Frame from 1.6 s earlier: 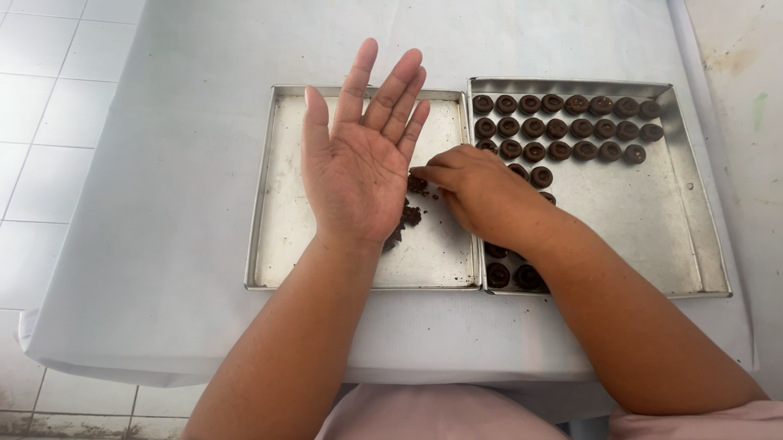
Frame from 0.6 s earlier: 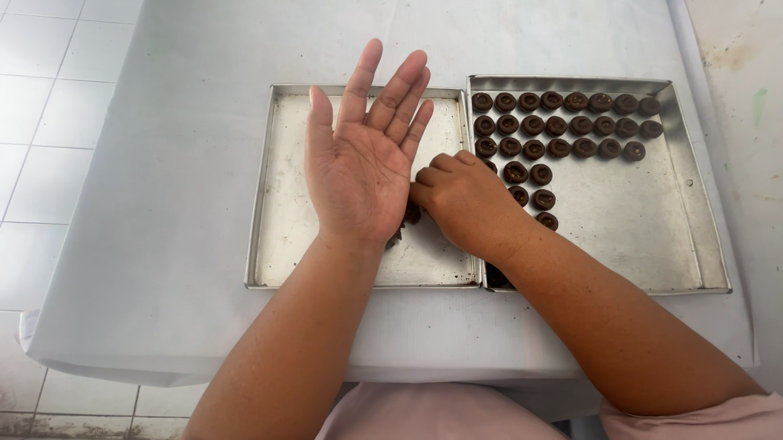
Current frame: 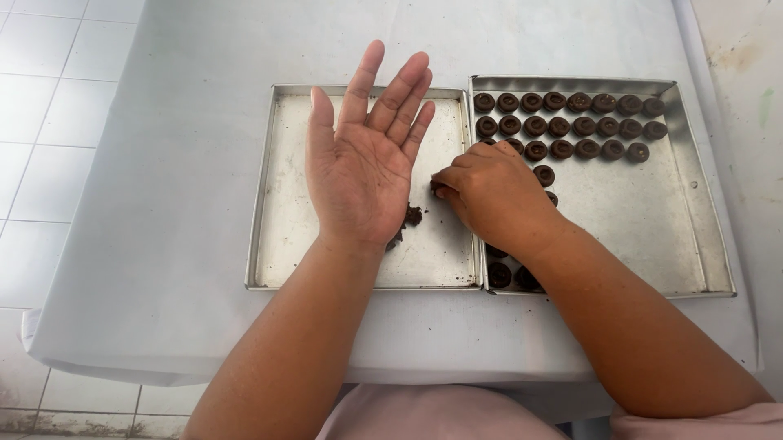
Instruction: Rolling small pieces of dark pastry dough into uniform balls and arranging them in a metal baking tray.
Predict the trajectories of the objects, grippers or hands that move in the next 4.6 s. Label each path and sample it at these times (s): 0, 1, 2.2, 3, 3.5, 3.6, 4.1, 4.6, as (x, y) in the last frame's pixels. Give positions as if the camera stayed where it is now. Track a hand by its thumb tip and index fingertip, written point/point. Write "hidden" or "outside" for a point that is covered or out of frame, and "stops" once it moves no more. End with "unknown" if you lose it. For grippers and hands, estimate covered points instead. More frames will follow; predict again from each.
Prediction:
small piece of dark pastry dough: (437, 187) (408, 164) (401, 175) (391, 166) (389, 168) (391, 169) (393, 170) (404, 179)
left hand: (319, 90)/(381, 48) (369, 97)/(424, 72) (363, 95)/(427, 64) (332, 88)/(411, 47) (330, 88)/(408, 48) (332, 89)/(412, 49) (335, 89)/(415, 52) (368, 98)/(437, 71)
right hand: (440, 188)/(438, 185) (442, 180)/(400, 173) (461, 191)/(408, 171) (458, 177)/(449, 177) (461, 229)/(416, 215) (447, 225)/(416, 213) (474, 200)/(445, 206) (459, 186)/(412, 169)

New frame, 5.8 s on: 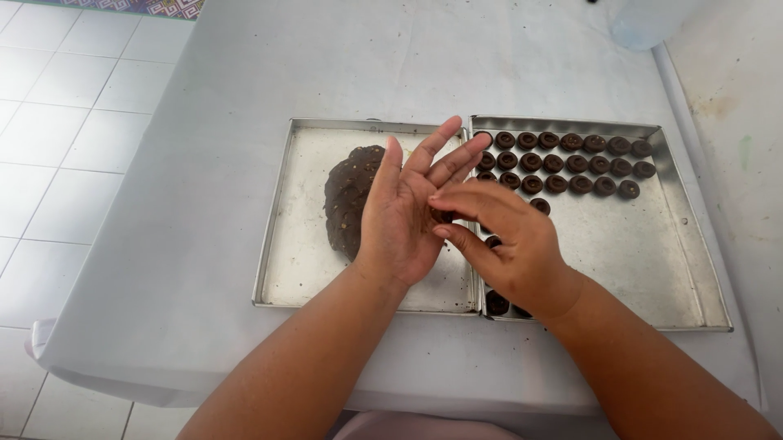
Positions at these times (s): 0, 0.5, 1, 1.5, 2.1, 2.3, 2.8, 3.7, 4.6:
small piece of dark pastry dough: (440, 214) (437, 224) hidden hidden hidden hidden hidden hidden (409, 204)
left hand: (392, 137)/(460, 120) (386, 139)/(459, 119) (363, 136)/(452, 108) (342, 129)/(421, 91) (378, 139)/(461, 114) (338, 129)/(413, 91) (365, 134)/(441, 105) (389, 136)/(470, 120) (351, 130)/(422, 99)
right hand: (442, 227)/(436, 205) (452, 220)/(428, 212) (420, 260)/(407, 202) (424, 257)/(413, 206) (405, 281)/(390, 220) (424, 265)/(411, 208) (409, 298)/(390, 239) (416, 258)/(411, 197) (426, 263)/(417, 208)

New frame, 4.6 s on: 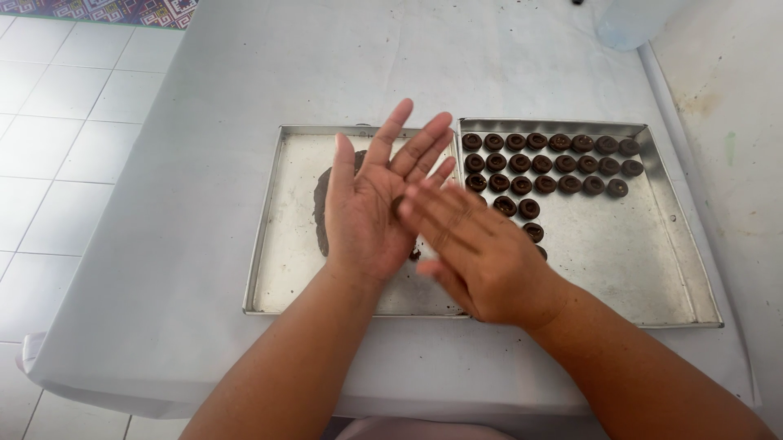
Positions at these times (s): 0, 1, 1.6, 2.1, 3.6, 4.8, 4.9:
left hand: (340, 136)/(411, 103) (376, 142)/(453, 124) (349, 140)/(420, 110) (378, 140)/(457, 123) (367, 143)/(448, 120) (374, 143)/(459, 120) (342, 137)/(424, 103)
right hand: (418, 266)/(407, 212) (409, 264)/(400, 201) (403, 307)/(380, 256) (403, 268)/(393, 212) (396, 294)/(378, 237) (405, 271)/(393, 212) (420, 254)/(412, 198)

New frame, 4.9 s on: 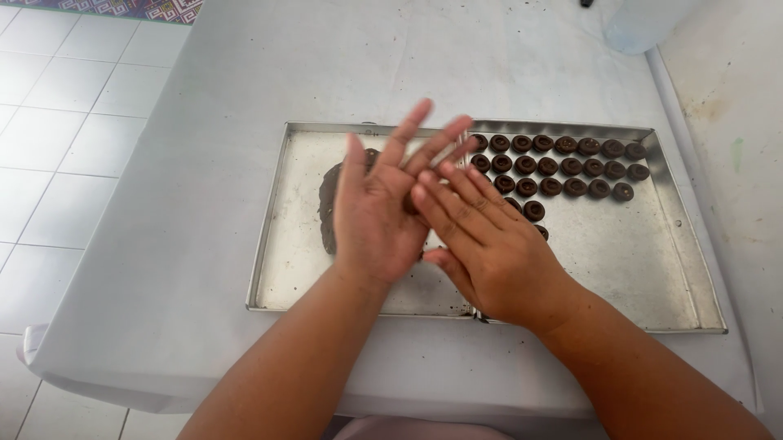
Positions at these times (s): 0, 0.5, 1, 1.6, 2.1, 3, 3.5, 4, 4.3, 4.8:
small piece of dark pastry dough: (412, 203) hidden hidden (400, 214) (403, 216) (410, 221) (420, 226) (428, 227) stops
left hand: (350, 134)/(433, 102) (350, 133)/(426, 101) (371, 140)/(457, 116) (350, 135)/(422, 105) (371, 139)/(444, 116) (368, 135)/(446, 110) (377, 141)/(465, 118) (390, 141)/(470, 127) (393, 142)/(478, 129) (392, 143)/(476, 127)
right hand: (426, 254)/(420, 197) (408, 302)/(388, 247) (406, 281)/(395, 223) (422, 280)/(402, 228) (400, 304)/(383, 247) (461, 231)/(420, 221) (457, 226)/(422, 225) (491, 222)/(445, 227) (467, 221)/(434, 228) (492, 214)/(445, 229)

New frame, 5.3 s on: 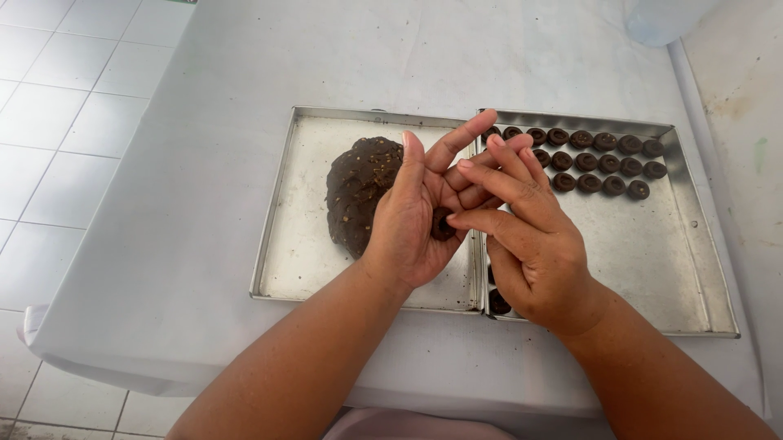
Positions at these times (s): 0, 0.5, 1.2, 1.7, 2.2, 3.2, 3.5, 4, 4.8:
left hand: (405, 130)/(496, 116) (409, 128)/(498, 116) (406, 129)/(497, 116) (406, 129)/(501, 116) (400, 128)/(495, 110) (393, 130)/(490, 108) (389, 129)/(488, 106) (382, 127)/(481, 104) (367, 125)/(470, 90)
right hand: (500, 217)/(454, 219) (485, 217)/(442, 223) (493, 216)/(448, 220) (502, 216)/(458, 216) (483, 219)/(452, 204) (468, 216)/(459, 205) (477, 217)/(453, 201) (492, 215)/(449, 208) (500, 216)/(460, 203)

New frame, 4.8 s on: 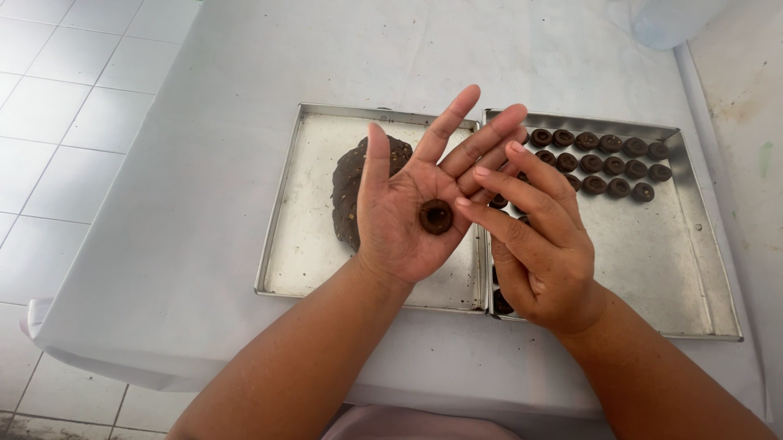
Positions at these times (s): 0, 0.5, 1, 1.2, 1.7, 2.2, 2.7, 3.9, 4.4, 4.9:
small piece of dark pastry dough: (436, 216) (442, 222) (452, 233) (452, 227) (446, 224) (448, 231) (453, 228) (445, 237) (584, 163) (669, 197)
left hand: (373, 124)/(476, 90) (391, 133)/(489, 103) (429, 148)/(517, 128) (408, 134)/(501, 116) (399, 128)/(491, 110) (405, 132)/(500, 106) (406, 128)/(492, 108) (432, 135)/(504, 133) (403, 134)/(467, 114) (405, 134)/(463, 116)
right hand: (506, 216)/(466, 203) (483, 226)/(461, 207) (463, 221)/(455, 222) (486, 217)/(469, 203) (468, 236)/(450, 207) (467, 226)/(449, 208) (463, 230)/(452, 210) (458, 236)/(446, 224) (597, 171)/(593, 142) (688, 191)/(673, 194)

